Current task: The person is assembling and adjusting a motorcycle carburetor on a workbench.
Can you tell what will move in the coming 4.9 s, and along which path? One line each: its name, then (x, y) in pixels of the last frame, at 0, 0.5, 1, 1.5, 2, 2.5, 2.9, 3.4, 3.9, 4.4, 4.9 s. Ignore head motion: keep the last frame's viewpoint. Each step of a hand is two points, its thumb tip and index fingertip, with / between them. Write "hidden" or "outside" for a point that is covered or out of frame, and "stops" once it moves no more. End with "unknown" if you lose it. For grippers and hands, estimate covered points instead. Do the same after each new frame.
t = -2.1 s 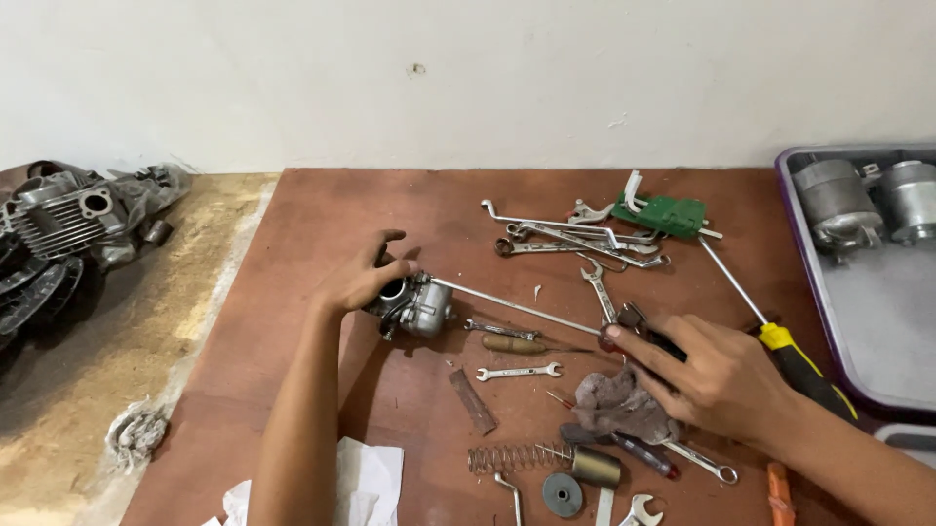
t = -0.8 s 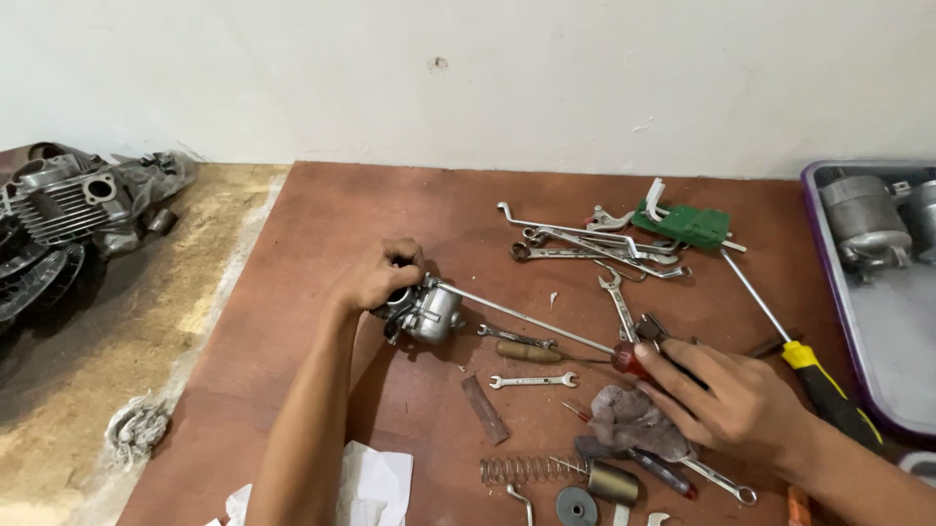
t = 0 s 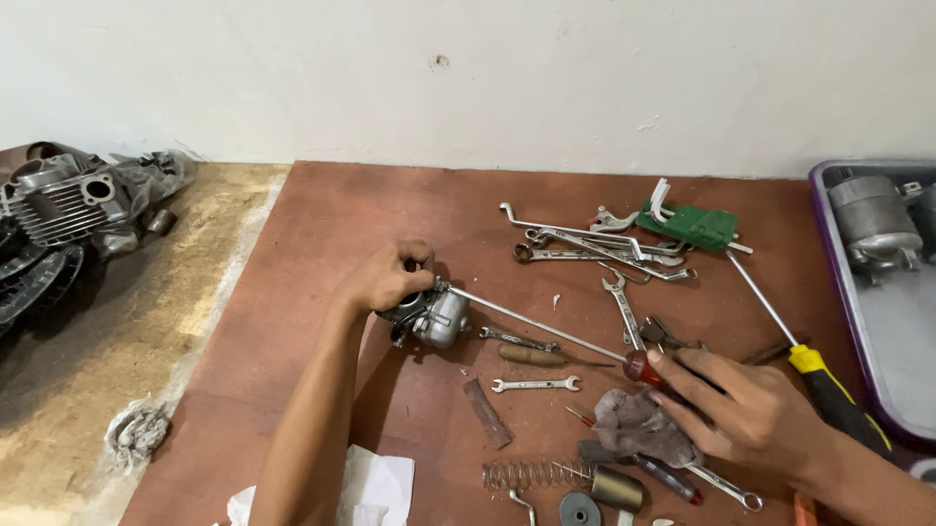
long screwdriver with red and black handle: (600, 351) (600, 347) (601, 345) (605, 345) (603, 352) (606, 357) (607, 359) (608, 354) (605, 352) (628, 338) (584, 310)
left hand: (431, 280)/(424, 287) (432, 283)/(420, 286) (432, 283)/(431, 290) (432, 282)/(432, 289) (435, 280)/(437, 287) (438, 284)/(431, 290) (439, 285)/(432, 292) (439, 284)/(431, 291) (441, 284)/(436, 290) (437, 278)/(432, 288) (434, 243)/(446, 276)
right hand: (666, 393)/(658, 357) (668, 401)/(658, 351) (676, 395)/(657, 358) (681, 397)/(666, 356) (673, 406)/(648, 367) (673, 412)/(654, 373) (673, 414)/(659, 381) (676, 407)/(654, 368) (680, 404)/(656, 361) (691, 393)/(675, 344) (619, 358)/(618, 324)

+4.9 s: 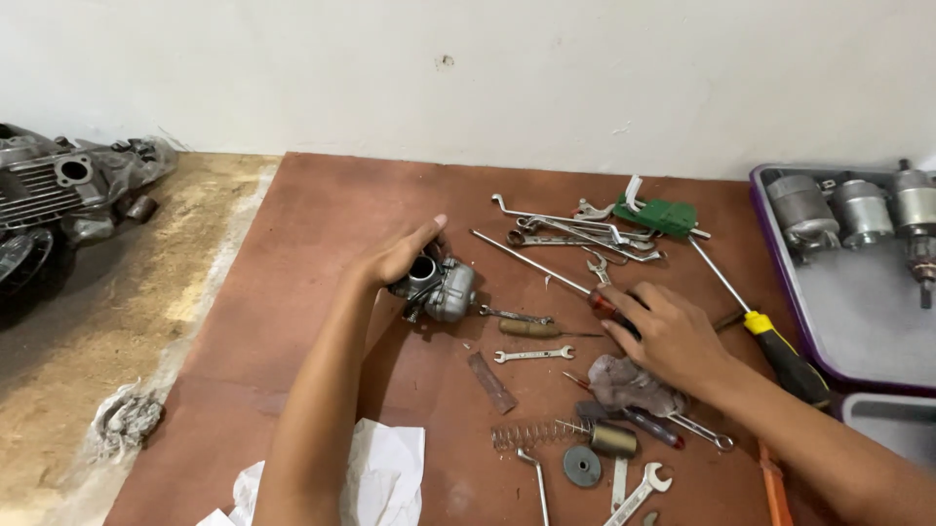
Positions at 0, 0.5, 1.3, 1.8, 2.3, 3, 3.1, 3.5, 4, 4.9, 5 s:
left hand: (444, 222)/(447, 257) (444, 223)/(451, 257) (449, 221)/(451, 260) (449, 221)/(449, 260) (451, 222)/(452, 256) (449, 220)/(453, 264) (450, 218)/(454, 261) (437, 214)/(451, 240) (388, 186)/(448, 199) (386, 192)/(447, 210) (385, 193)/(444, 211)
right hand: (605, 321)/(604, 290) (572, 331)/(564, 309) (483, 322)/(438, 279) (486, 317)/(448, 273) (483, 320)/(440, 276) (469, 320)/(460, 256) (459, 326)/(466, 254) (453, 325)/(469, 256) (467, 323)/(476, 262) (462, 330)/(471, 269) (462, 331)/(469, 270)

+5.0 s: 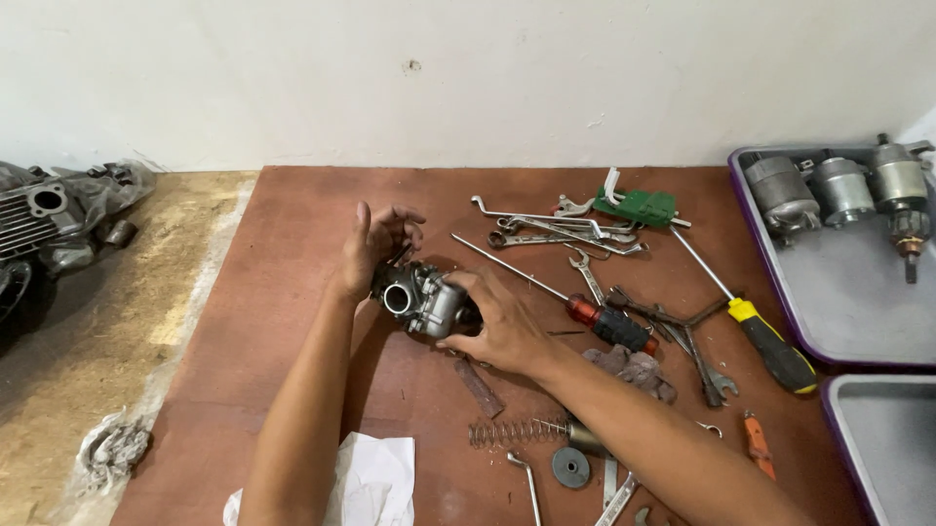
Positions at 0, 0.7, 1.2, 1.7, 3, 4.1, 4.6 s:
silver metal carburetor: (420, 300) (430, 287) (434, 286) (426, 287) (439, 280) (437, 269) (437, 270)
left hand: (355, 204)/(419, 218) (370, 222)/(398, 256) (404, 238)/(403, 270) (362, 210)/(384, 249) (393, 213)/(424, 240) (351, 201)/(395, 211) (340, 214)/(388, 226)
right hand: (445, 340)/(447, 278) (466, 320)/(462, 285) (463, 315)/(469, 289) (456, 320)/(456, 277) (460, 304)/(466, 262) (456, 296)/(468, 251) (458, 300)/(464, 258)

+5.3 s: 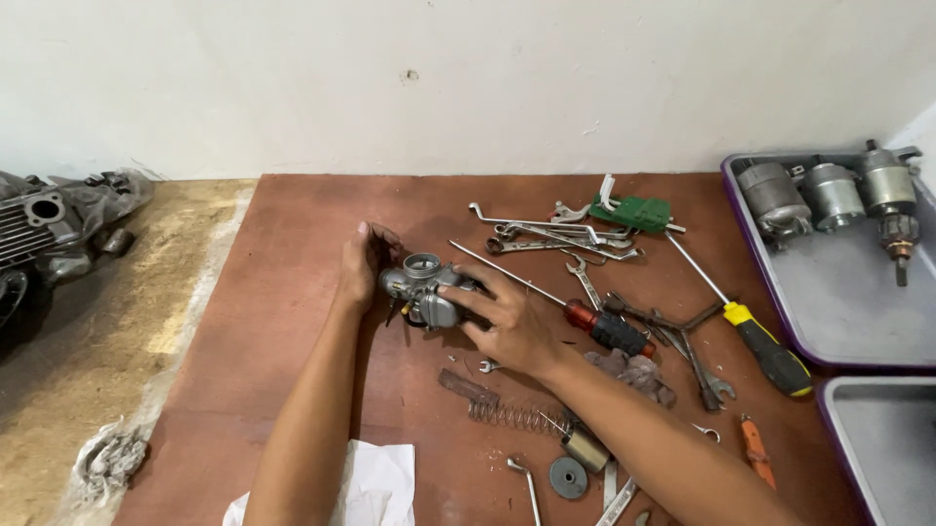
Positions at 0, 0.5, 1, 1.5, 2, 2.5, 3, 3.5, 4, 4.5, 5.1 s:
silver metal carburetor: (424, 294) (426, 306) (425, 310) (439, 314) (432, 318) (430, 323) (433, 317) (421, 334) (399, 348) (412, 341) (417, 335)
right hand: (463, 314)/(443, 289) (453, 344)/(443, 283) (450, 348)/(443, 279) (467, 354)/(442, 281) (452, 357)/(427, 289) (462, 349)/(447, 297) (469, 343)/(457, 287) (467, 339)/(428, 300) (448, 314)/(380, 321) (441, 300)/(393, 293) (517, 432)/(518, 404)

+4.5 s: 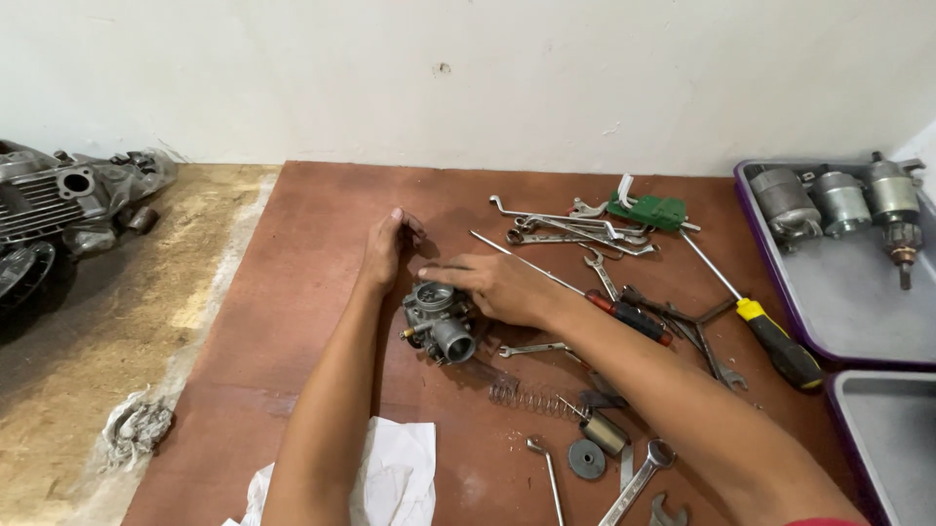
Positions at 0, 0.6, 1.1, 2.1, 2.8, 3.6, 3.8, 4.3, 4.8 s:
metal coil spring: (535, 400) (528, 392) (540, 356) (558, 365) (518, 369) (507, 383) (497, 374) (492, 363) (495, 366)
right hand: (469, 284)/(425, 275) (538, 413)/(538, 387) (541, 370)/(532, 354) (541, 345)/(549, 360) (547, 415)/(526, 362) (503, 412)/(488, 355) (495, 420)/(486, 340) (484, 374)/(485, 340) (496, 380)/(493, 354)

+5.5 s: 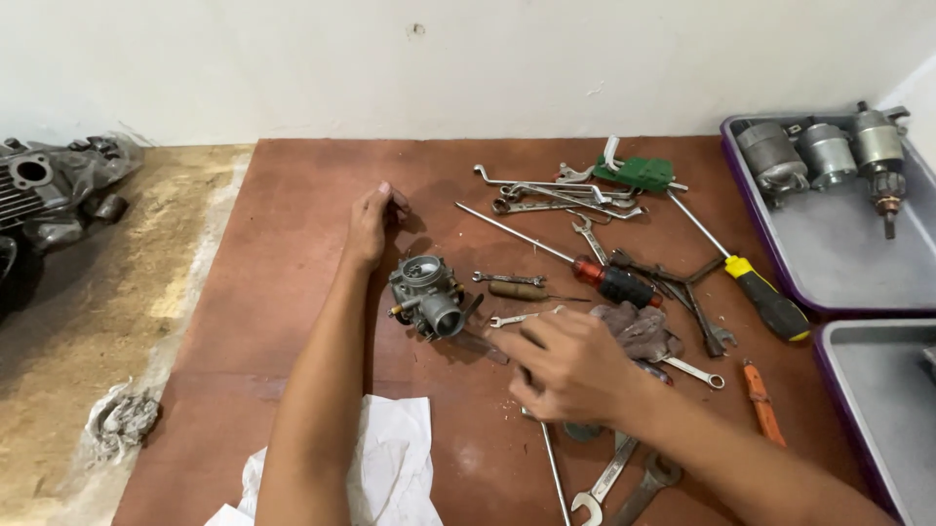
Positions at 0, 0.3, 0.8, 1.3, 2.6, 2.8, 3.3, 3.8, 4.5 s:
silver metal carburetor: (427, 297) (427, 297) (427, 297) (427, 297) (431, 295) (430, 280) (432, 285) (443, 289) (462, 289)
metal coil spring: (487, 340) (478, 342) (466, 338) (477, 374) (443, 329) (429, 281) (432, 267) (447, 237) (485, 244)
left hand: (385, 184)/(404, 208) (384, 186)/(403, 208) (382, 185)/(400, 207) (384, 186)/(403, 207) (384, 182)/(406, 204) (367, 175)/(399, 194) (378, 183)/(404, 199) (395, 191)/(416, 204) (404, 195)/(429, 210)
right hand: (518, 361)/(490, 327) (499, 365)/(463, 319) (485, 358)/(463, 317) (489, 435)/(485, 425) (443, 322)/(421, 260) (436, 310)/(434, 237) (414, 306)/(446, 268) (426, 290)/(461, 278) (460, 294)/(479, 281)

